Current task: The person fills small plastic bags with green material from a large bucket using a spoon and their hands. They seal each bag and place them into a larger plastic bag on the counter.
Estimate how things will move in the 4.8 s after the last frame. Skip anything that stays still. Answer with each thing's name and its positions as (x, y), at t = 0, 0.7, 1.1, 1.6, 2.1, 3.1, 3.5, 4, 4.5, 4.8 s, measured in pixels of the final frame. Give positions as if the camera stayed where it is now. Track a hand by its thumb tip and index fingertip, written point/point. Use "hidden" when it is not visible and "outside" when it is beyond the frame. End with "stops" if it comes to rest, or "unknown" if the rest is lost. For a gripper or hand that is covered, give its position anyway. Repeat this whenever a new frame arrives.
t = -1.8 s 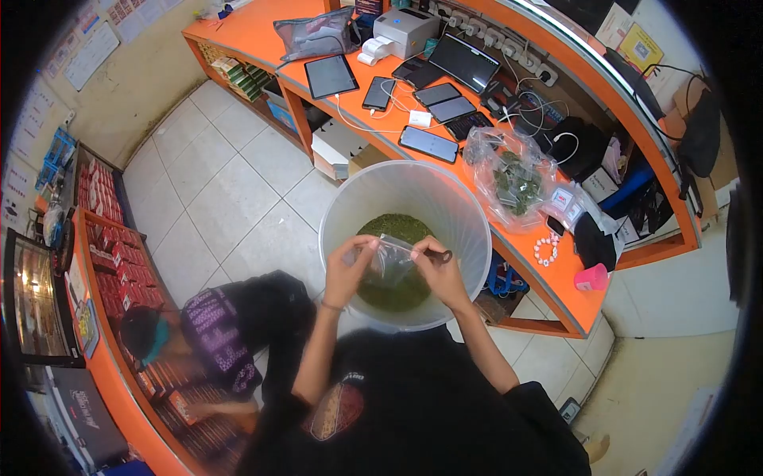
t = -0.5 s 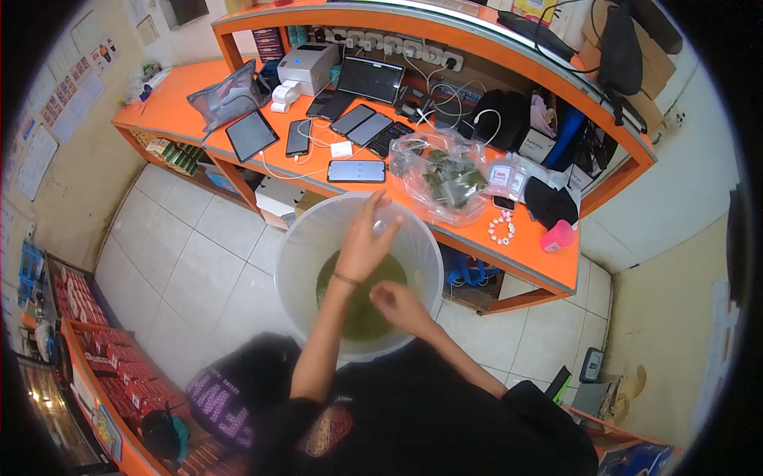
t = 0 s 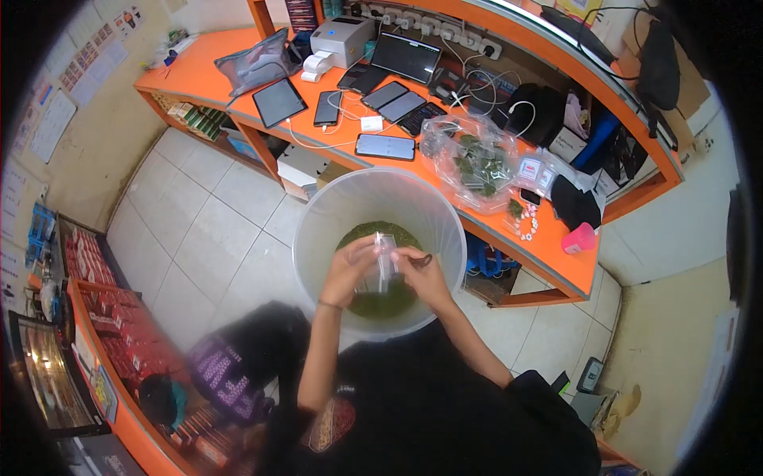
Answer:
dark long-handled spoon: (420, 261) (431, 257) (430, 258) (429, 259) hidden hidden (376, 254) (398, 238) (396, 229) (395, 225)
small clear zip bag: (383, 261) (387, 249) (370, 248) (380, 258) (381, 266) (321, 258) (306, 261) (340, 253) (344, 252) (352, 255)
left hand: (376, 244)/(380, 232) (372, 258)/(376, 252) (383, 267)/(380, 264) (383, 268)/(373, 268) (380, 271)/(371, 252) (336, 258)/(301, 235) (328, 256)/(290, 238) (351, 256)/(323, 230) (359, 262)/(324, 228) (364, 266)/(332, 228)
right hand: (393, 254)/(389, 256) (399, 251)/(399, 254) (387, 261)/(393, 260) (392, 271)/(397, 268) (391, 258)/(397, 240) (353, 287)/(365, 291) (382, 225)/(376, 243) (414, 241)/(408, 235) (393, 282)/(390, 272) (387, 270)/(369, 259)

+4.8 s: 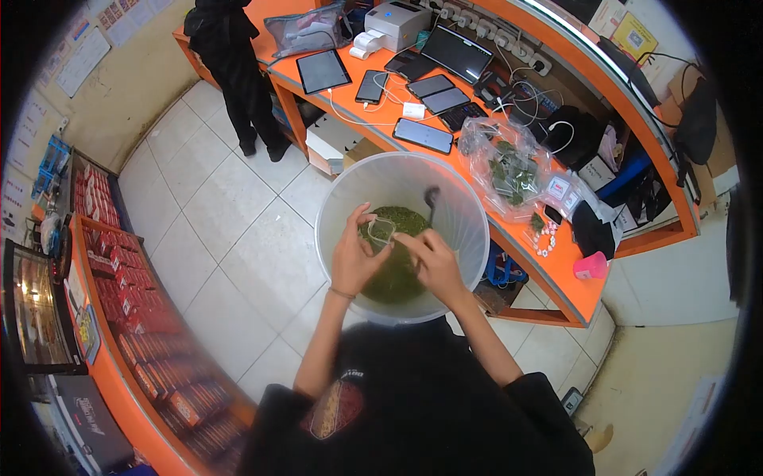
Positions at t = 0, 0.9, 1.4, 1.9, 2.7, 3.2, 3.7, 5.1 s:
dark long-handled spoon: (430, 212) (436, 242) (432, 246) (432, 252) hidden hidden hidden hidden
small clear zip bag: (536, 221) (536, 221) (536, 221) (536, 221) (536, 221) (536, 221) (535, 173) hidden
small clear zip bag: (380, 233) (395, 244) (401, 246) (403, 249) (476, 188) hidden hidden hidden
left hand: (390, 246)/(366, 202) (383, 233)/(385, 232) (392, 233)/(391, 229) (392, 236)/(392, 232) (467, 173)/(461, 161) (532, 235)/(517, 229) (544, 178)/(534, 180) (399, 249)/(400, 247)
right hand: (413, 255)/(398, 240) (410, 239)/(409, 237) (409, 242)/(411, 245) (413, 247)/(414, 247) (427, 289)/(426, 278) (445, 290)/(432, 280) (437, 303)/(428, 297) (405, 255)/(410, 258)

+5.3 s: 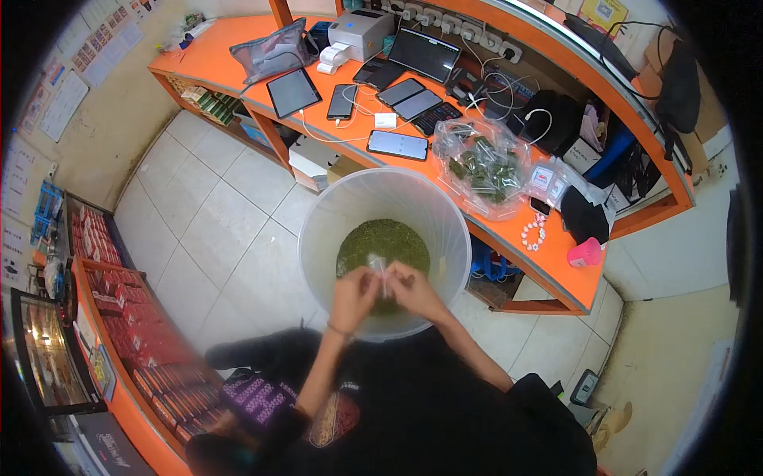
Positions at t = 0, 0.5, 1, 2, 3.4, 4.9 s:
dark long-handled spoon: hidden (395, 246) (383, 248) (403, 241) (390, 228) (396, 257)
small clear zip bag: (378, 271) (372, 261) (349, 263) (316, 258) (364, 259) (381, 269)
left hand: (379, 273)/(376, 273) (369, 270)/(361, 255) (366, 270)/(343, 239) (337, 256)/(302, 234) (374, 272)/(352, 224) (368, 256)/(369, 254)
right hand: (382, 277)/(389, 279) (387, 265)/(396, 258) (381, 242)/(381, 246) (421, 215)/(410, 228) (391, 266)/(373, 257) (393, 262)/(394, 261)

